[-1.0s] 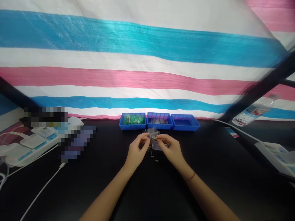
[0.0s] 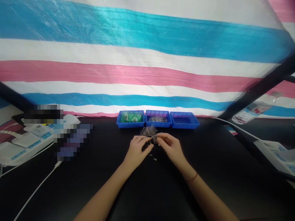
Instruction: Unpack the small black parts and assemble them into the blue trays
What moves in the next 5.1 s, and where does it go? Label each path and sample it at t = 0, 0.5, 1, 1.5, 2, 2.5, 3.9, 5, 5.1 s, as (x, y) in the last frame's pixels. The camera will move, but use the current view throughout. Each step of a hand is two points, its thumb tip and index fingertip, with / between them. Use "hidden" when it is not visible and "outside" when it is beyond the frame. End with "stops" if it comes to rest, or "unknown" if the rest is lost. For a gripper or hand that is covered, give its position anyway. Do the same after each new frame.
left hand: (151, 145)/(152, 140) (149, 143)/(152, 142) (147, 141)/(150, 141) (146, 140)/(148, 133) (149, 141)/(151, 142) (149, 140)/(151, 138) (150, 142)/(152, 139) (152, 151)/(154, 141) (152, 150)/(154, 141)
right hand: (158, 139)/(156, 136) (156, 144)/(154, 139) (156, 144)/(153, 138) (154, 145)/(152, 142) (155, 143)/(154, 142) (158, 142)/(155, 139) (156, 144)/(154, 141) (164, 141)/(159, 138) (163, 139)/(160, 137)

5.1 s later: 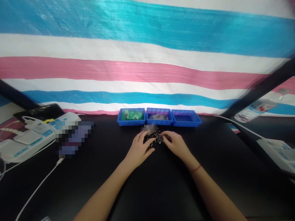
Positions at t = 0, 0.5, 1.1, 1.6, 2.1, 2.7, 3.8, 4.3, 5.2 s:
small clear plastic parts bag: (160, 138) (156, 140) (153, 138) (154, 140) (155, 139) (154, 140) hidden hidden hidden
small clear plastic parts bag: hidden hidden hidden hidden hidden hidden hidden (164, 137) (152, 138)
left hand: (153, 148)/(155, 139) (153, 142)/(153, 138) (150, 139)/(151, 134) (151, 140)/(154, 139) (151, 140)/(152, 133) (150, 139)/(152, 139) (152, 148)/(150, 133) (151, 143)/(151, 133) (149, 138)/(150, 138)
right hand: (165, 137)/(161, 135) (158, 139)/(158, 137) (161, 138)/(155, 138) (156, 142)/(154, 137) (159, 140)/(157, 141) (159, 136)/(156, 135) (162, 137)/(158, 133) (165, 141)/(159, 134) (156, 139)/(155, 138)

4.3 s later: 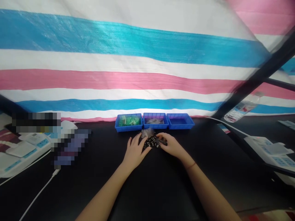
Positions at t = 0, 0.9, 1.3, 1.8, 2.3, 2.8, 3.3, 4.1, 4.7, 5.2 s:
small clear plastic parts bag: (161, 141) (150, 142) (150, 142) (150, 141) (149, 138) (150, 143) (153, 120) hidden hidden hidden
small clear plastic parts bag: hidden (148, 132) (148, 132) (148, 132) (148, 132) (148, 132) (148, 132) (149, 133) (148, 137) (150, 138)
left hand: (149, 147)/(148, 137) (146, 143)/(148, 142) (146, 143)/(147, 136) (145, 144)/(149, 145) (147, 144)/(145, 136) (145, 144)/(148, 144) (142, 141)/(144, 134) (144, 142)/(145, 138) (143, 140)/(141, 137) (145, 139)/(148, 138)
right hand: (162, 144)/(156, 138) (153, 142)/(152, 142) (156, 142)/(150, 143) (154, 140)/(153, 138) (153, 142)/(153, 136) (155, 138)/(151, 140) (155, 125)/(155, 120) (155, 134)/(153, 129) (155, 137)/(153, 134) (155, 141)/(153, 142)

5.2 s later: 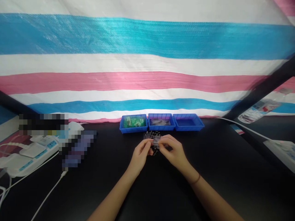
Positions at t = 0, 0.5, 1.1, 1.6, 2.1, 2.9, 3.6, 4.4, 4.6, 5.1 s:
left hand: (151, 142)/(154, 141) (150, 143)/(147, 136) (149, 145)/(151, 138) (146, 140)/(149, 137) (149, 143)/(149, 138) (147, 138)/(144, 135) (145, 138)/(145, 136) (153, 144)/(155, 141) (152, 143)/(155, 142) (154, 145)/(156, 140)
right hand: (161, 145)/(158, 146) (162, 139)/(159, 135) (158, 143)/(158, 136) (159, 144)/(157, 145) (156, 146)/(153, 142) (166, 136)/(164, 134) (164, 141)/(161, 140) (160, 144)/(158, 143) (162, 142)/(158, 141) (161, 143)/(160, 139)

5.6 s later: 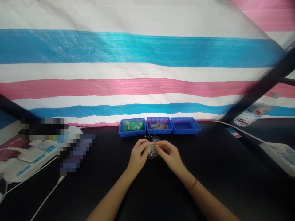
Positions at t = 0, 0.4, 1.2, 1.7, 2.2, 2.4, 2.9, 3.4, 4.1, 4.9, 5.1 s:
small clear plastic parts bag: (153, 149) (155, 146) (157, 146) (156, 154) (155, 159) (155, 159) (155, 159) (154, 147) stops
left hand: (148, 146)/(153, 143) (152, 148)/(155, 147) (152, 157)/(151, 139) (153, 152)/(152, 142) (148, 145)/(150, 144) (147, 145)/(148, 137) (145, 145)/(147, 140) (152, 149)/(152, 147) (149, 147)/(150, 139) (150, 147)/(152, 148) (148, 147)/(153, 143)
right hand: (157, 148)/(156, 145) (159, 148)/(156, 146) (156, 151)/(154, 139) (160, 142)/(157, 140) (161, 141)/(157, 140) (162, 141)/(161, 135) (154, 163)/(151, 155) (159, 145)/(155, 143) (161, 145)/(158, 143) (158, 144)/(155, 143) (157, 145)/(158, 139)

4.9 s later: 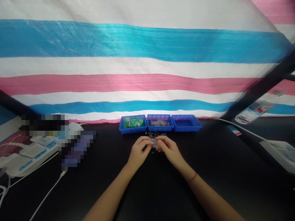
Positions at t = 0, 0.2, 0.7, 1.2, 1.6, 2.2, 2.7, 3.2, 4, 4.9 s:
small clear plastic parts bag: (155, 144) (154, 142) (155, 142) (154, 141) (164, 138) hidden hidden hidden hidden hidden
left hand: (151, 144)/(153, 144) (149, 143)/(154, 140) (151, 143)/(153, 141) (151, 144)/(153, 138) (154, 155)/(153, 148) (152, 147)/(153, 145) (152, 145)/(155, 143) (150, 142)/(154, 140) (153, 144)/(151, 134) (150, 144)/(154, 140)
right hand: (159, 141)/(156, 139) (158, 142)/(159, 135) (159, 143)/(157, 143) (160, 142)/(156, 139) (165, 134)/(165, 130) (166, 140)/(164, 140) (166, 138)/(163, 138) (160, 145)/(158, 144) (160, 144)/(157, 143) (157, 144)/(157, 137)

